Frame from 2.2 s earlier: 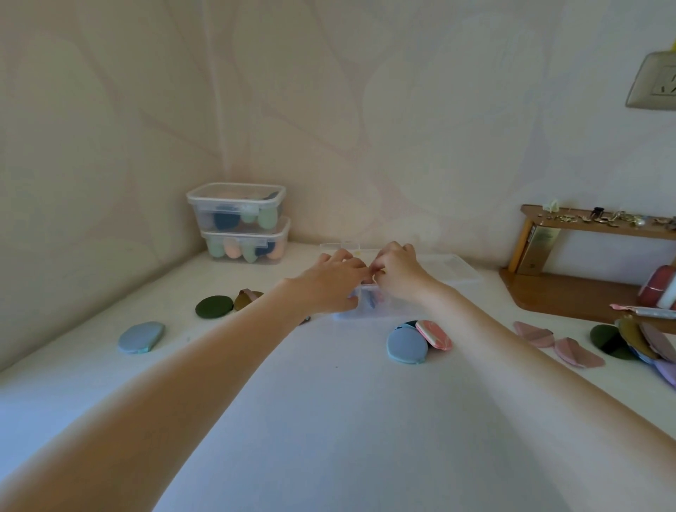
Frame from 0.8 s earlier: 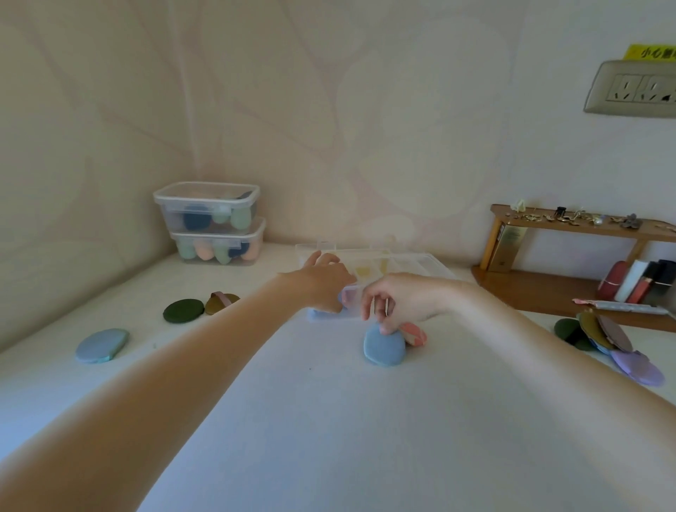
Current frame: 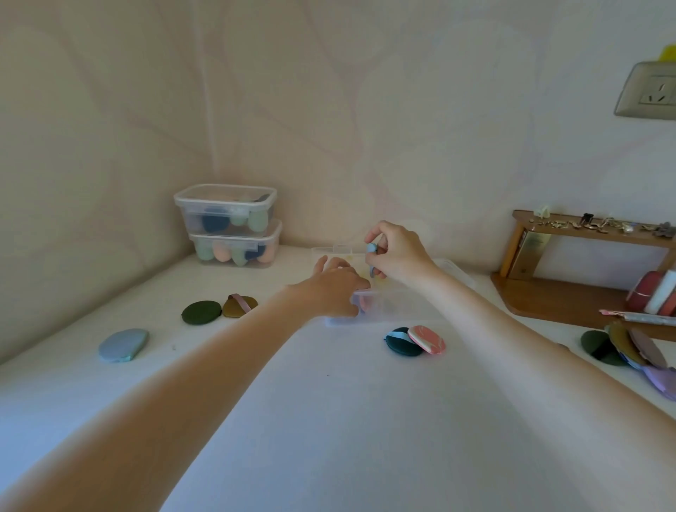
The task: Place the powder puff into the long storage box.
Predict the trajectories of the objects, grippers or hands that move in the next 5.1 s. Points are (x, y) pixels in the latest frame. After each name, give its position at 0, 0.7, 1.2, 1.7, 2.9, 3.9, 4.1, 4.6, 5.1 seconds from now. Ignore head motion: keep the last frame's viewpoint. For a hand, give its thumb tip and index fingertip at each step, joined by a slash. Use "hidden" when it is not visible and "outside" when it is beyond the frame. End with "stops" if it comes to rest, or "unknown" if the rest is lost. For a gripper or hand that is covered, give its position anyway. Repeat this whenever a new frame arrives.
light blue teardrop powder puff: (373, 257) (370, 282) hidden hidden hidden hidden hidden hidden hidden
pink round powder puff: (427, 339) (427, 339) (427, 339) (427, 339) (381, 301) stops
dark teal puff with blue ribbon: (401, 342) (401, 342) (401, 342) (401, 342) (401, 342) (410, 271) (411, 259) (393, 287) (393, 296)
left hand: (355, 304)/(370, 283) (353, 299)/(363, 280) (352, 296)/(366, 271) (351, 298)/(365, 265) (367, 301)/(374, 262) (364, 299)/(382, 277) (365, 299)/(389, 266) (367, 300)/(385, 265) (369, 305)/(385, 282)
right hand: (373, 255)/(366, 243) (368, 288)/(364, 291) (370, 278)/(362, 281) (377, 263)/(369, 271) (388, 273)/(384, 290) (405, 258)/(415, 244) (408, 246)/(412, 237) (396, 271)/(389, 276) (395, 278)/(390, 285)

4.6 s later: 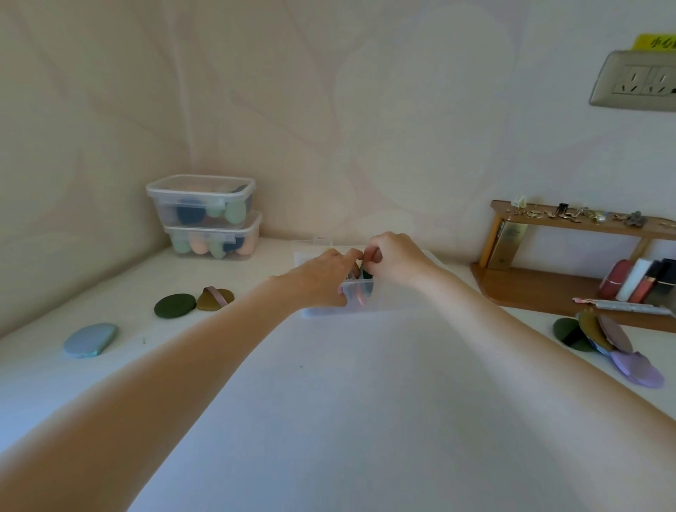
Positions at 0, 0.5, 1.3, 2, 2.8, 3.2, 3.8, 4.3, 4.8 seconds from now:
dark teal puff with blue ribbon: (365, 277) (367, 287) stops
dark brown puff with blue ribbon: hidden hidden (248, 315) (385, 242) (369, 273) (369, 277) (363, 276) (364, 275) hidden
left hand: (343, 291)/(362, 256) (345, 296)/(363, 273) (231, 286)/(248, 278) (350, 266)/(365, 253) (349, 287)/(368, 271) (348, 288)/(365, 273) (342, 281)/(344, 267) (344, 286)/(347, 263) (355, 296)/(374, 276)
right hand: (372, 261)/(365, 267) (372, 268)/(367, 275) (243, 322)/(250, 307) (391, 230)/(383, 227) (366, 265)/(358, 265) (367, 277)/(359, 277) (371, 278)/(356, 267) (372, 278)/(363, 276) (375, 282)/(365, 272)

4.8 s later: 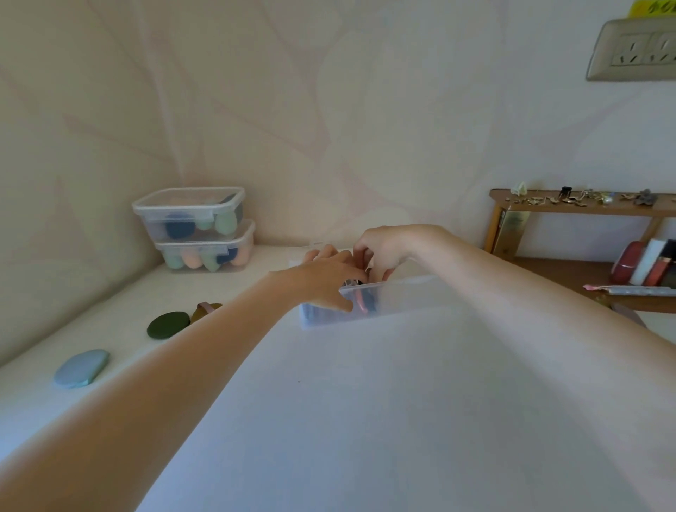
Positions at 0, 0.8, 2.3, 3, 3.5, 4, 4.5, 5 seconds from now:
light blue powder puff with teal ribbon: (81, 367) (81, 367) (307, 237) (377, 287) (378, 292) (379, 292) (380, 292) hidden
left hand: (352, 302)/(371, 279) (350, 305)/(364, 264) (277, 252)/(282, 243) (356, 274)/(361, 277) (362, 279)/(358, 279) (360, 279)/(355, 280) (362, 280)/(358, 280) (353, 257)/(373, 266)
right hand: (373, 286)/(362, 275) (363, 283)/(349, 269) (308, 240)/(312, 228) (363, 266)/(370, 264) (364, 269)/(369, 271) (372, 264)/(368, 268) (371, 260)/(366, 265) (387, 251)/(371, 264)

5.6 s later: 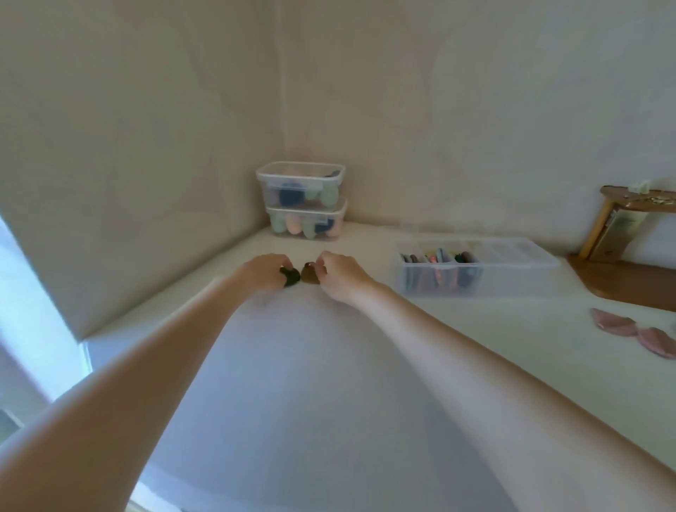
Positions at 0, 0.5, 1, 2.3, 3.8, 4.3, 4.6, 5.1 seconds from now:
mustard brown puff with pink ribbon: (311, 273) (346, 302) (482, 260) (475, 265) hidden hidden hidden hidden
dark green round powder puff: (289, 276) (306, 316) (430, 317) (438, 325) (479, 264) hidden hidden hidden
dusty pink triangular puff: (614, 322) (614, 322) (614, 322) (614, 322) (614, 322) (614, 322) (614, 322) (564, 240)
left hand: (289, 275)/(291, 269) (317, 310)/(325, 296) (447, 303)/(462, 295) (471, 277)/(480, 254) (461, 275)/(477, 250) (476, 288)/(497, 268) (484, 291)/(493, 271) (488, 295)/(509, 239)
right hand: (317, 266)/(317, 272) (336, 294)/(334, 285) (473, 246)/(465, 247) (510, 232)/(498, 233) (484, 248)/(485, 235) (507, 255)/(494, 258) (613, 311)/(603, 316) (583, 229)/(573, 222)

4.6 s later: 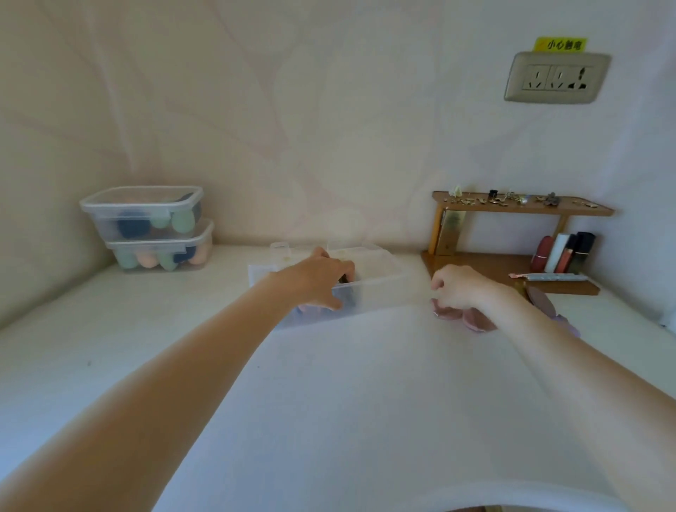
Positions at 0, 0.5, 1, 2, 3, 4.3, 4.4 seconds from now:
dusty pink triangular puff: (447, 310) (396, 244) (364, 286) hidden hidden hidden hidden
dusty pink triangular puff: (478, 321) (478, 321) (447, 298) (384, 253) (396, 287) hidden hidden
mauve brown powder puff: (541, 301) (541, 301) (541, 301) (541, 301) (541, 301) (452, 294) (445, 294)
olive yellow powder puff: (522, 288) (522, 288) (522, 288) (522, 288) (522, 288) (442, 296) (436, 297)
left hand: (339, 300)/(348, 280) (343, 304)/(357, 248) (351, 294)/(369, 265) (352, 297)/(369, 278) (375, 310)/(398, 280) (372, 310)/(389, 291) (372, 311)/(392, 290)
right hand: (444, 299)/(439, 304) (408, 233)/(401, 227) (387, 251)/(388, 272) (379, 245)/(392, 247) (393, 283)/(407, 293) (471, 298)/(457, 280) (446, 300)/(439, 279)

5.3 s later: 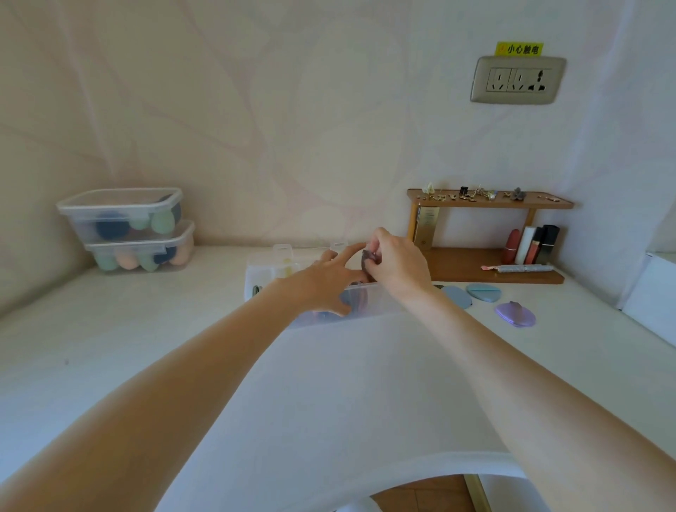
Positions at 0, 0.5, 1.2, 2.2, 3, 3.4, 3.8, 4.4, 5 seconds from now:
mauve brown powder puff: (371, 262) (363, 285) hidden hidden hidden hidden hidden hidden hidden
olive yellow powder puff: (411, 289) (411, 289) (390, 234) (369, 278) hidden hidden hidden hidden hidden
periwinkle blue round puff: (456, 298) (456, 298) hidden hidden (440, 278) (386, 281) (384, 299) stops
dark green puff with black ribbon: (438, 295) (438, 295) (438, 295) (438, 295) (438, 295) (438, 295) (438, 295) (435, 292) (391, 263)
left hand: (348, 304)/(370, 275) (346, 305)/(368, 270) (348, 304)/(370, 283) (347, 305)/(367, 271) (346, 306)/(369, 263) (368, 297)/(379, 245) (371, 296)/(393, 271) (374, 305)/(393, 274) (372, 300)/(395, 236)
right hand: (371, 251)/(371, 249) (420, 255)/(413, 261) (394, 232)/(397, 219) (374, 272)/(363, 280) (442, 270)/(433, 266) (385, 258)/(384, 260) (433, 247)/(414, 254) (441, 287)/(439, 288) (389, 256)/(390, 249)

